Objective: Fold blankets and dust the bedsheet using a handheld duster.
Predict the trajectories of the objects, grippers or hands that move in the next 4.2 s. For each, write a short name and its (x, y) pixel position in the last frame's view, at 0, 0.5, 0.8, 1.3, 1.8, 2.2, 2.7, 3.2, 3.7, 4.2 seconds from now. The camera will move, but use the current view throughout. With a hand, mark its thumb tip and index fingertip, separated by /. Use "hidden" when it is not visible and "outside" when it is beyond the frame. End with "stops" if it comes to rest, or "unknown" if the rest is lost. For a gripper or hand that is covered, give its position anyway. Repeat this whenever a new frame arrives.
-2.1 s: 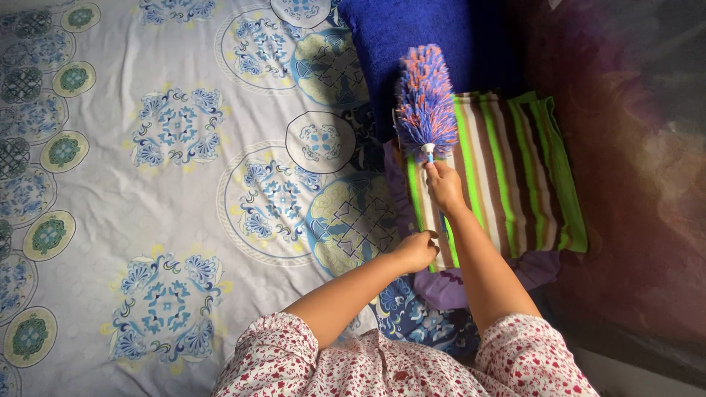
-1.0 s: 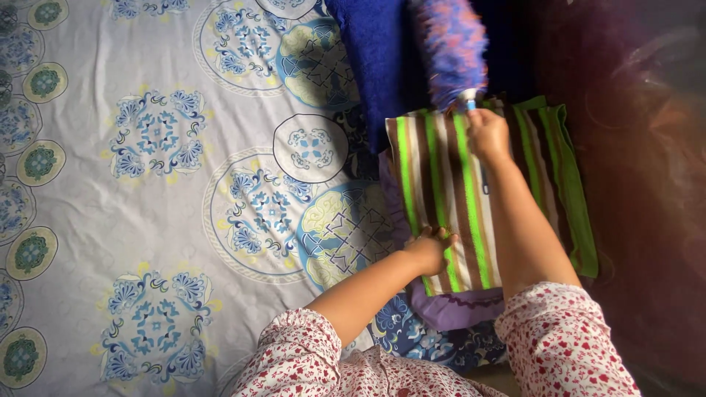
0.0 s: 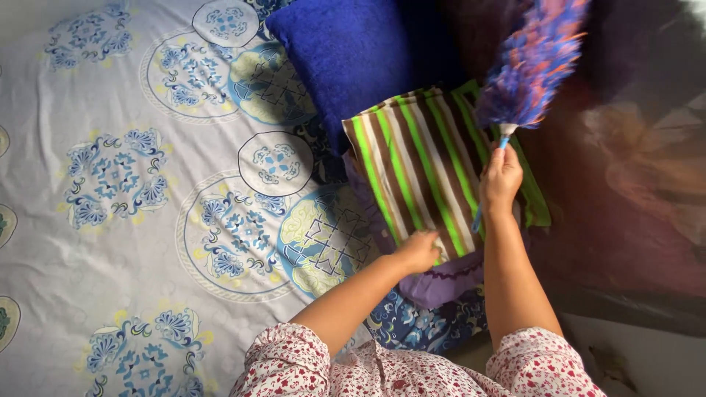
blue and orange fluffy duster: (523, 86) (583, 133) (595, 169) (700, 270) outside outside outside outside (668, 201) (647, 158)
left hand: (439, 250)/(438, 233) (461, 285)/(459, 257) (485, 299)/(496, 295) (492, 327)/(491, 328) (515, 356)/(509, 364) (514, 356)/(511, 367) (515, 361)/(512, 374) (506, 335)/(504, 346) (502, 298)/(501, 309) (494, 267)/(496, 270)
right hand: (498, 146)/(490, 143) (538, 199)/(529, 196) (536, 236)/(522, 230) (594, 305)/(568, 300) (629, 336)/(601, 329) (624, 325)/(594, 319) (628, 339)/(601, 334) (616, 308)/(589, 303) (590, 239)/(566, 245) (575, 200)/(554, 204)

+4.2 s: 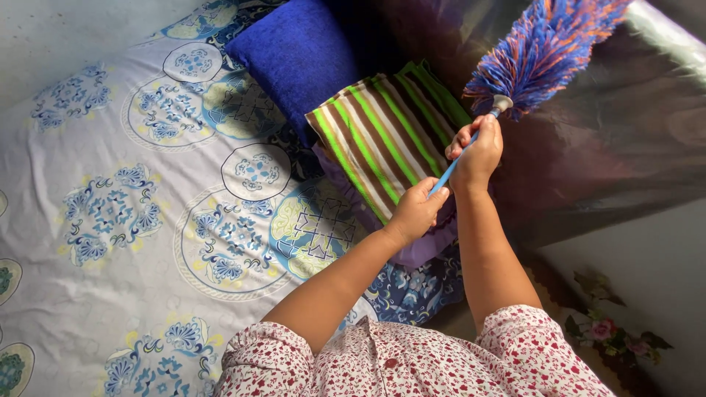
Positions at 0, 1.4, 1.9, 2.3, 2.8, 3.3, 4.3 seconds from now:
blue and orange fluffy duster: (527, 66) (513, 20) (605, 75) (672, 128) outside (689, 76) (589, 36)
left hand: (446, 189)/(450, 193) (449, 157)/(452, 151) (473, 203)/(478, 197) (494, 228)/(501, 223) (515, 242)/(526, 244) (504, 241)/(512, 239) (448, 223)/(452, 221)
right hand: (491, 116)/(477, 124) (477, 87)/(475, 69) (528, 143)/(536, 122) (568, 178)/(581, 157) (605, 204)/(632, 185) (608, 122)/(626, 100) (547, 90)/(551, 69)

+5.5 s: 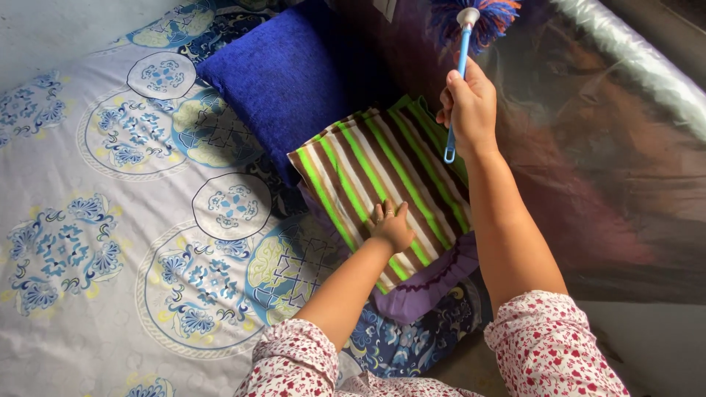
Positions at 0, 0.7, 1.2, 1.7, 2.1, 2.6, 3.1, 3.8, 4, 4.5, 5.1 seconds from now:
blue and orange fluffy duster: (471, 17) (471, 4) (416, 2) (417, 53) (428, 15) (392, 159) (307, 248) (269, 323) (265, 357) (202, 356) (398, 181)
left hand: (414, 231)/(405, 201) (416, 240)/(402, 198) (415, 239)/(402, 198) (414, 237)/(401, 199) (411, 237)/(398, 199) (375, 273)/(368, 234) (305, 365)/(287, 343) outside outside outside (318, 300)/(306, 268)
right hand: (450, 73)/(446, 53) (454, 25)/outside (407, 22)/outside outside/(398, 5) (424, 95)/(424, 75) (397, 225)/(397, 220) (341, 301)/(337, 297) (303, 378)/(307, 380) outside outside (392, 237)/(386, 256)

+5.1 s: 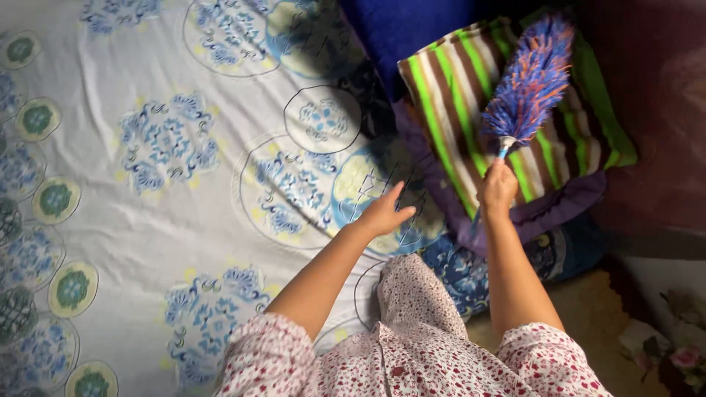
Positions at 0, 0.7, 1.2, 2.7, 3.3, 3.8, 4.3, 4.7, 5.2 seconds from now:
blue and orange fluffy duster: (525, 97) (488, 48) (532, 11) outside outside outside outside outside outside
left hand: (413, 211)/(400, 181) (449, 127)/(442, 98) (459, 128)/(447, 100) (566, 155)/(558, 174) (524, 116)/(522, 132) (514, 104)/(507, 116) (560, 147)/(549, 160) (583, 173)/(569, 185) (589, 170)/(573, 176)
right hand: (501, 159)/(490, 179) (498, 107)/(496, 121) (535, 91)/(531, 92) (662, 84)/(629, 100) (598, 41)/(572, 57) (614, 25)/(585, 38) (667, 95)/(632, 103) outside/(679, 149) outside/(699, 140)

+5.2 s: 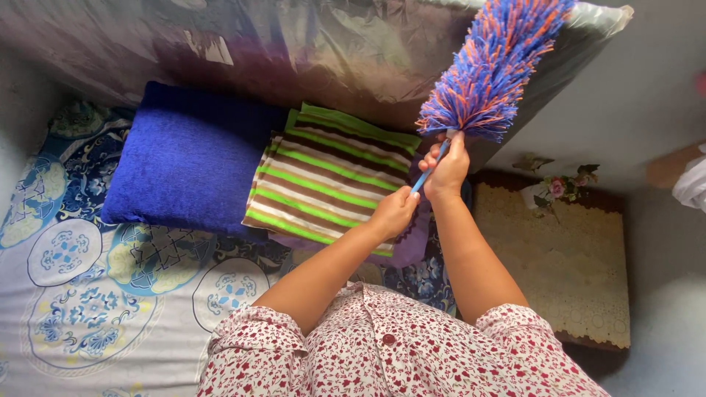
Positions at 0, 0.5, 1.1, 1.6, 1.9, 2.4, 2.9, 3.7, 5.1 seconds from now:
blue and orange fluffy duster: (485, 82) (393, 83) (389, 76) (379, 66) (371, 75) (350, 83) (354, 80) (395, 94) (475, 120)
left hand: (417, 194)/(414, 200) (404, 207)/(404, 213) (390, 213)/(385, 210) (365, 217)/(354, 210) (363, 216)/(353, 209) (361, 212)/(353, 205) (383, 210)/(377, 201) (402, 212)/(391, 196) (405, 208)/(403, 212)
right hand: (458, 130)/(441, 139) (401, 130)/(391, 144) (421, 103)/(430, 107) (405, 82)/(416, 85) (397, 87)/(408, 83) (377, 93)/(389, 93) (386, 97)/(397, 101) (402, 142)/(396, 157) (454, 155)/(435, 168)

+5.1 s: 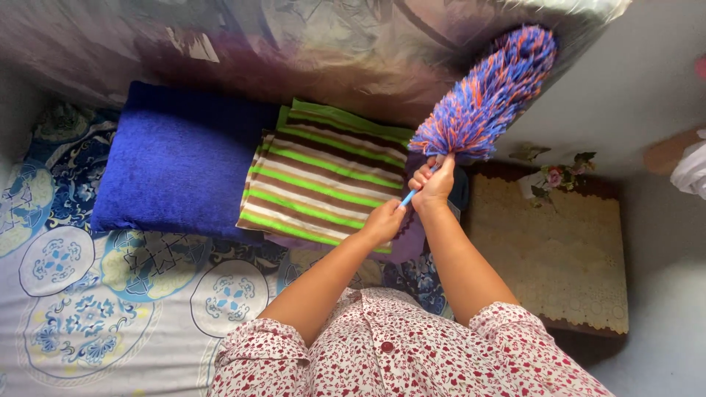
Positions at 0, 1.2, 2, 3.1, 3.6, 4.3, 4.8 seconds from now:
blue and orange fluffy duster: (472, 112) (448, 132) (274, 122) (288, 145) (285, 151) (275, 154) (189, 45)
left hand: (403, 205)/(401, 209) (378, 200)/(378, 200) (312, 217)/(314, 219) (208, 182)/(185, 159) (209, 182)/(185, 159) (207, 184)/(186, 162) (200, 189)/(181, 165)
right hand: (452, 150)/(433, 163) (434, 150)/(415, 166) (293, 146)/(295, 169) (303, 181)/(311, 182) (298, 183)/(307, 183) (291, 182)/(303, 191) (222, 73)/(234, 74)

